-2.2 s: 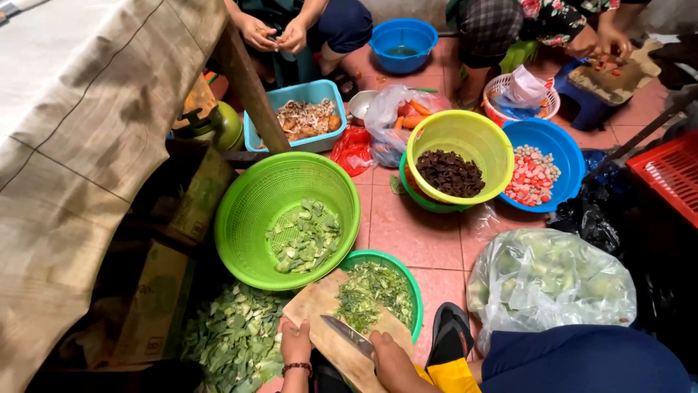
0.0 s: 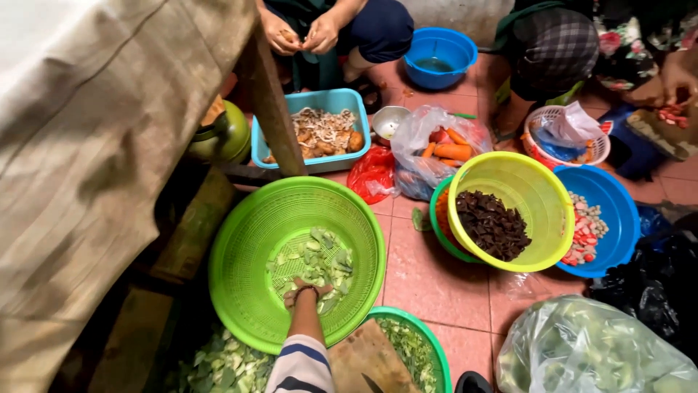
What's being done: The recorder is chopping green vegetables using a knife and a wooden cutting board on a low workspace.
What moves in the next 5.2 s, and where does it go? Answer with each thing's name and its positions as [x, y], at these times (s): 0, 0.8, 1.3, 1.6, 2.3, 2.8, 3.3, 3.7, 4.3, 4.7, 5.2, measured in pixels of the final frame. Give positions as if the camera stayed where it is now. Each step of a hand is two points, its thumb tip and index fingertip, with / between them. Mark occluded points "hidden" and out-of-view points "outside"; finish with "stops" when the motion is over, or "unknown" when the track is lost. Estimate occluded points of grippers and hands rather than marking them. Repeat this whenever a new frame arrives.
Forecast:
handful of green vegetable leaves: [311, 279] [297, 271] [306, 294] [381, 377] outside outside outside outside [385, 392] outside outside
left hand: [331, 285]/[295, 281] [297, 279]/[288, 268] [314, 302]/[310, 285] [381, 390]/[375, 369] outside/[355, 374] outside/[342, 392] outside outside outside/[355, 383] outside/[354, 391] outside/[391, 391]

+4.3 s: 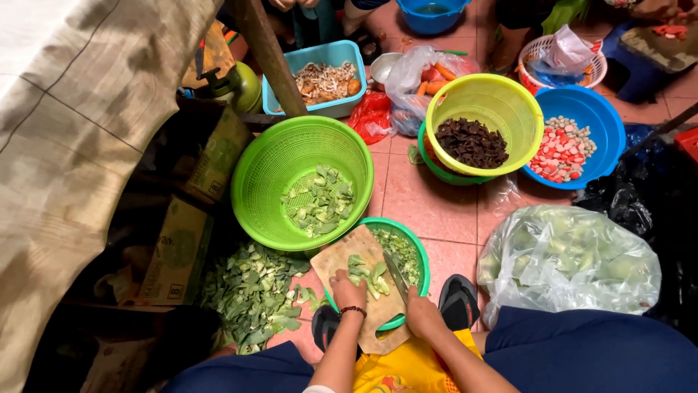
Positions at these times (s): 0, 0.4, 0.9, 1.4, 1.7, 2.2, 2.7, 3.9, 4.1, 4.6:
kitchen knife with red handle: [401, 284] [400, 284] [400, 283] [398, 272] [410, 265] [386, 276] [413, 271] [397, 271] stops
handful of green vegetable leaves: [368, 275] [362, 279] [368, 274] [369, 281] [369, 280] [363, 277] [356, 272] [378, 263] [379, 260] [375, 256]
left hand: [361, 282]/[346, 274] [338, 294]/[340, 270] [378, 290]/[373, 275] [366, 293]/[372, 275] [357, 292]/[355, 271] [360, 281]/[358, 268] [378, 289]/[378, 282] [382, 273]/[374, 254] [385, 275]/[375, 248] [376, 262]/[375, 255]
right hand: [412, 303]/[414, 297] [411, 301]/[413, 297] [412, 305]/[415, 300] [390, 286]/[399, 276] [394, 277]/[399, 266] [380, 290]/[384, 272] [403, 281]/[410, 275] [407, 294]/[411, 285] [405, 297]/[408, 288] [410, 298]/[411, 291]

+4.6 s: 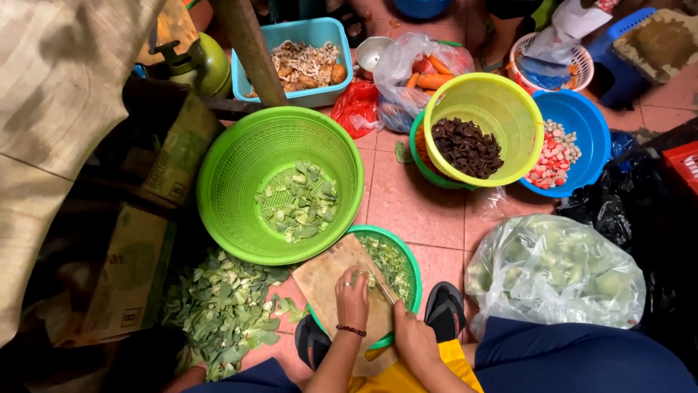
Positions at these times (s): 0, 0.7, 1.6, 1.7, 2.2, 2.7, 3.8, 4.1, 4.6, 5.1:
kitchen knife with red handle: [388, 295] [384, 293] [385, 301] [388, 299] [379, 292] [377, 291] [375, 296] [380, 303] [376, 290] [370, 291]
left hand: [368, 283]/[367, 276] [367, 285]/[368, 279] [365, 290]/[366, 284] [365, 291]/[366, 281] [368, 289]/[366, 280] [363, 297]/[363, 290] [361, 291]/[360, 288] [357, 292]/[356, 290] stops
right hand: [402, 321]/[403, 312] [398, 316]/[398, 300] [401, 324]/[403, 315] [403, 323]/[404, 314] [392, 308]/[393, 295] [391, 312]/[392, 299] [389, 317]/[389, 307] [397, 324]/[398, 318] [388, 314]/[391, 308] [384, 311]/[385, 301]

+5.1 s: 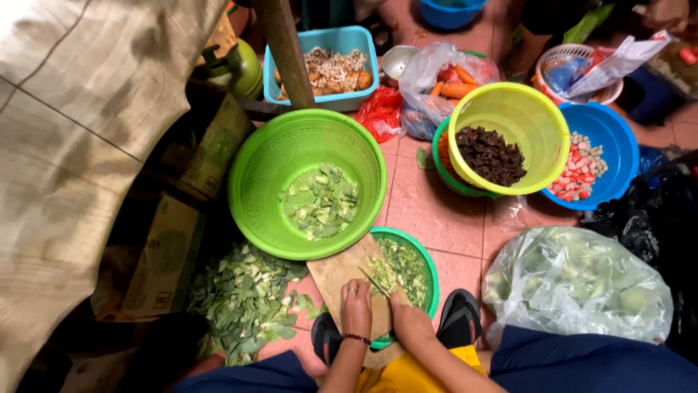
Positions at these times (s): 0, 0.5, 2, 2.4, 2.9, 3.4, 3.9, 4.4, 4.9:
kitchen knife with red handle: [384, 291] [381, 298] [376, 297] [395, 310] [387, 310] [383, 307] [381, 310] [373, 324] [364, 329]
wooden cutting board: [357, 293] [357, 293] [357, 293] [357, 293] [357, 293] [357, 293] [357, 293] [367, 302] [352, 324]
handful of green vegetable leaves: [380, 276] [382, 279] [375, 276] [378, 279] [378, 280] [379, 280] [379, 282] [379, 284] [377, 293]
left hand: [369, 295]/[370, 286] [367, 294]/[366, 287] [364, 298]/[362, 289] [366, 297]/[364, 293] [363, 296]/[363, 294] [362, 298]/[361, 296] [360, 299]/[361, 296] [331, 291]/[321, 280] [317, 311]/[305, 307]
right hand: [396, 312]/[398, 303] [393, 318]/[394, 311] [387, 316]/[389, 309] [412, 333]/[413, 327] [405, 332]/[405, 323] [398, 329]/[399, 323] [397, 332]/[398, 326] [388, 344]/[388, 331] [380, 339]/[380, 330]

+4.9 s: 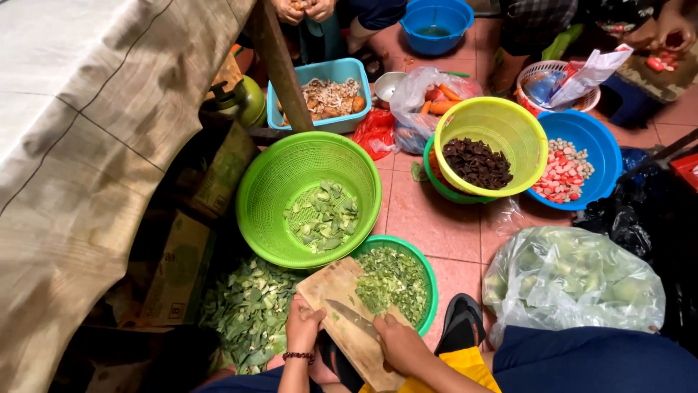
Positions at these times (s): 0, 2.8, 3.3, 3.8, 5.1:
kitchen knife with red handle: [365, 325] hidden [397, 295] [411, 292] [424, 293]
wooden cutting board: [353, 321] [375, 291] stops
handful of green vegetable leaves: hidden [302, 210] [337, 233] [384, 275] [377, 279]
left hand: [321, 313]/[309, 310] [300, 205]/[291, 196] [335, 233]/[339, 219] [386, 288]/[372, 248] [346, 295]/[349, 288]

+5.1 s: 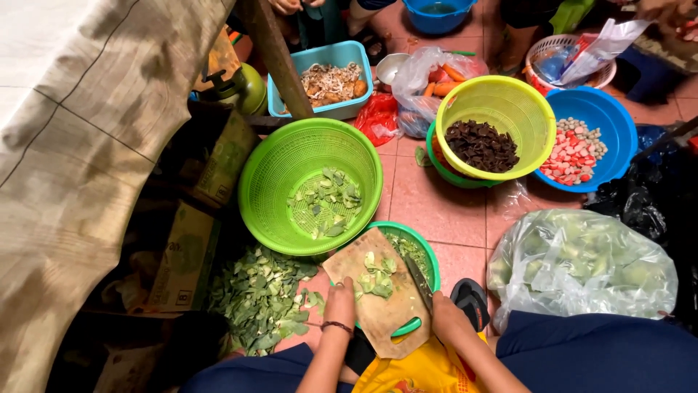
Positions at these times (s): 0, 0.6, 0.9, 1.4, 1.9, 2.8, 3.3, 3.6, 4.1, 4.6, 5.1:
kitchen knife with red handle: [424, 291] [423, 293] [422, 294] [422, 291] [422, 291] [421, 290] [405, 288] [403, 287] [401, 288] [403, 293] [400, 284]
handful of green vegetable leaves: [375, 277] [375, 277] [379, 276] [375, 275] [375, 275] [383, 274] [381, 272] [378, 275] [381, 267] stops
left hand: [345, 293]/[348, 286] [348, 284]/[339, 272] [371, 284]/[362, 265] [339, 279]/[335, 263] [343, 286]/[340, 274] [384, 304]/[384, 290] [378, 302]/[378, 280] [375, 296]/[363, 272] [382, 295]/[383, 280] [381, 287]/[379, 274] [378, 286]/[376, 275]
right hand: [436, 307]/[437, 306] [436, 312]/[434, 306] [434, 310]/[434, 305] [435, 308]/[434, 304] [436, 309]/[434, 305] [434, 305]/[433, 303] [417, 305]/[419, 302] [419, 309]/[420, 302] [418, 302]/[418, 296] [423, 312]/[421, 296] [417, 303]/[417, 296]

